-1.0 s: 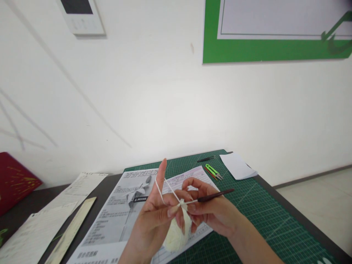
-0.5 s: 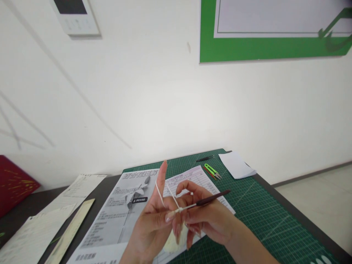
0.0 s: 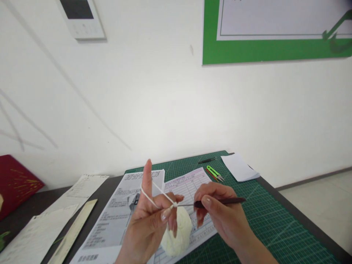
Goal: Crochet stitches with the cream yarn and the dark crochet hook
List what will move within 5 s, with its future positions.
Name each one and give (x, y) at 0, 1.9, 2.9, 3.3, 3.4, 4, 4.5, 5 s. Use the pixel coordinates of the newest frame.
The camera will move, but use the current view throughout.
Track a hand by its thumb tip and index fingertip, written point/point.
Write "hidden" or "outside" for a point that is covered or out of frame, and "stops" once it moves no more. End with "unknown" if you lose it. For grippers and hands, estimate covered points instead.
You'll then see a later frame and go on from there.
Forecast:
dark crochet hook: (215, 202) (187, 227) (220, 226) (221, 227) (221, 226) (214, 209) stops
cream yarn crochet piece: (174, 207) (169, 214) (166, 219) (166, 222) stops
left hand: (169, 209)/(148, 164) (164, 216)/(155, 169) (160, 219)/(146, 165) (155, 220)/(150, 166) (155, 220)/(148, 167) (157, 221)/(146, 166) (158, 220)/(150, 166) (157, 221)/(153, 165)
right hand: (204, 201)/(201, 203) (192, 250)/(193, 236) (210, 235)/(205, 230) (210, 235)/(205, 226) (212, 233)/(209, 224) (211, 211)/(208, 205) (213, 215)/(209, 208) (211, 216)/(207, 211)

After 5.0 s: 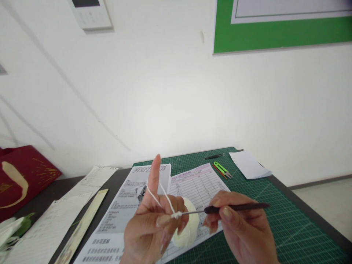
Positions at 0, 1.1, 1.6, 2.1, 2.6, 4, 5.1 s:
dark crochet hook: (227, 208) (226, 210) (226, 210) (224, 209) (215, 200) (213, 196) (215, 196)
cream yarn crochet piece: (177, 216) (177, 217) (177, 217) (180, 216) (185, 214) (190, 203) (199, 202)
left hand: (166, 215)/(160, 158) (166, 212)/(163, 158) (167, 213)/(163, 158) (170, 212)/(168, 159) (175, 209)/(172, 160) (184, 204)/(190, 179) (189, 201)/(183, 168)
right hand: (223, 213)/(219, 207) (223, 213)/(218, 208) (222, 214)/(217, 208) (220, 212)/(215, 207) (211, 195)/(206, 198) (207, 192)/(201, 193) (208, 197)/(202, 194)

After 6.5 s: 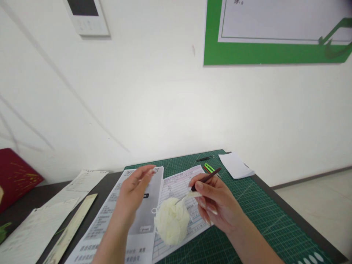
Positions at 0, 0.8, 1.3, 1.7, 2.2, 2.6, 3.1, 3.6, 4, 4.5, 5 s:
dark crochet hook: (201, 183) (188, 194) (191, 191) (196, 188) (200, 189) (198, 184) (204, 184) (207, 187) (207, 191) (208, 194) (208, 196)
cream yarn crochet piece: (193, 195) (182, 207) (184, 204) (185, 198) (182, 193) (182, 197) (180, 195) (177, 194) (176, 193) stops
left hand: (152, 174)/(155, 170) (144, 184)/(146, 179) (162, 184)/(167, 202) (174, 208)/(181, 176) (182, 193)/(177, 169) (182, 190)/(173, 169) (177, 192)/(168, 172) (173, 193)/(163, 174) (173, 191)/(160, 173) stops
right hand: (196, 185)/(190, 188) (185, 195)/(181, 198) (188, 193)/(184, 195) (189, 189)/(184, 192) (184, 193)/(181, 190) (193, 183)/(191, 182) (201, 184)/(199, 184) (206, 189)/(203, 190) (206, 195)/(204, 195) (207, 197)/(204, 196) (204, 201)/(200, 201)

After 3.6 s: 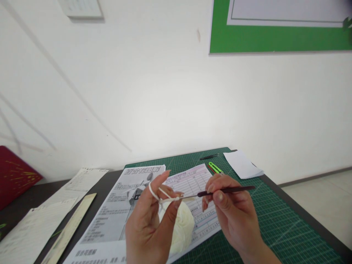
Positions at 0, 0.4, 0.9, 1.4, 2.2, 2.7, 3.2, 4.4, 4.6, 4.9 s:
dark crochet hook: (219, 191) (220, 196) (221, 200) (221, 203) (212, 199) (213, 193) (209, 191) (212, 200) (215, 196) (218, 192)
cream yarn crochet piece: (183, 199) (181, 197) (180, 196) (180, 195) (186, 198) (190, 197) (192, 199) (193, 203) (191, 204) (188, 202)
left hand: (178, 196)/(166, 175) (178, 195)/(162, 173) (176, 195)/(161, 174) (178, 193)/(161, 172) (189, 194)/(172, 172) (180, 190)/(170, 164) (178, 198)/(163, 162) (186, 196)/(170, 164) (187, 197)/(168, 164) (180, 199)/(161, 168)
right hand: (217, 194)/(214, 195) (219, 201)/(217, 201) (219, 203)/(216, 202) (216, 208)/(212, 209) (202, 198)/(196, 191) (203, 198)/(201, 191) (205, 192)/(200, 189) (202, 204)/(201, 196) (206, 199)/(203, 194) (212, 194)/(211, 190)

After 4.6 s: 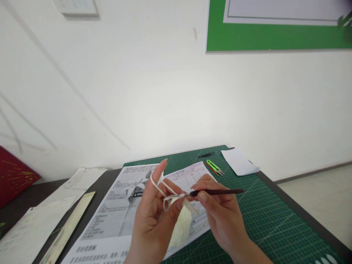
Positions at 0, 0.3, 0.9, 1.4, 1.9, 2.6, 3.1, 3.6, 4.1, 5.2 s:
dark crochet hook: (210, 193) (213, 189) (218, 193) (223, 203) (224, 204) (220, 221) (210, 204) (209, 196) (213, 194) (213, 191)
cream yarn crochet piece: (186, 201) (183, 199) (181, 200) (179, 198) (179, 197) (176, 194) (184, 196) (185, 194) (184, 191) (191, 193)
left hand: (183, 195)/(164, 163) (176, 196)/(156, 167) (175, 197)/(150, 168) (175, 199)/(148, 172) (176, 198)/(146, 173) (174, 197)/(146, 168) (183, 194)/(162, 168) (179, 189)/(165, 167) (174, 187)/(153, 159) (185, 192)/(170, 161)
right hand: (200, 195)/(198, 191) (207, 191)/(206, 187) (212, 195)/(210, 194) (211, 204)/(209, 203) (215, 207)/(211, 205) (202, 215)/(197, 213) (198, 203)/(192, 191) (196, 199)/(194, 194) (200, 195)/(198, 189) (196, 191)/(198, 188)

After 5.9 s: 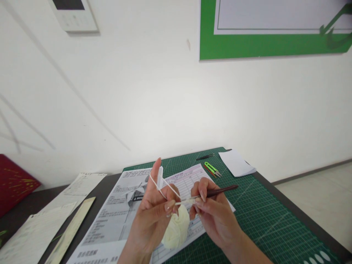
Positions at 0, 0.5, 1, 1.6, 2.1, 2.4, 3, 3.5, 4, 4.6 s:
dark crochet hook: (209, 194) (214, 191) (211, 193) (206, 186) (202, 175) (203, 174) (205, 179) (201, 187) (201, 190) (199, 191)
cream yarn crochet piece: (189, 202) (198, 198) (193, 202) (191, 199) (183, 190) (187, 188) (190, 191) (185, 197) (182, 199) (179, 202)
left hand: (173, 199)/(157, 160) (142, 187)/(146, 182) (114, 185)/(109, 177) (123, 181)/(124, 173) (162, 165)/(171, 163) (151, 164)/(161, 163) (150, 171)/(151, 214) (182, 200)/(183, 167) (176, 200)/(178, 169) (172, 203)/(171, 168)
right hand: (196, 201)/(204, 199) (201, 201)/(209, 199) (196, 202)/(203, 199) (195, 196)/(202, 192) (189, 188)/(195, 183) (190, 188)/(197, 183) (193, 193)/(199, 188) (187, 197)/(194, 193) (186, 201)/(195, 197) (186, 201)/(195, 198)

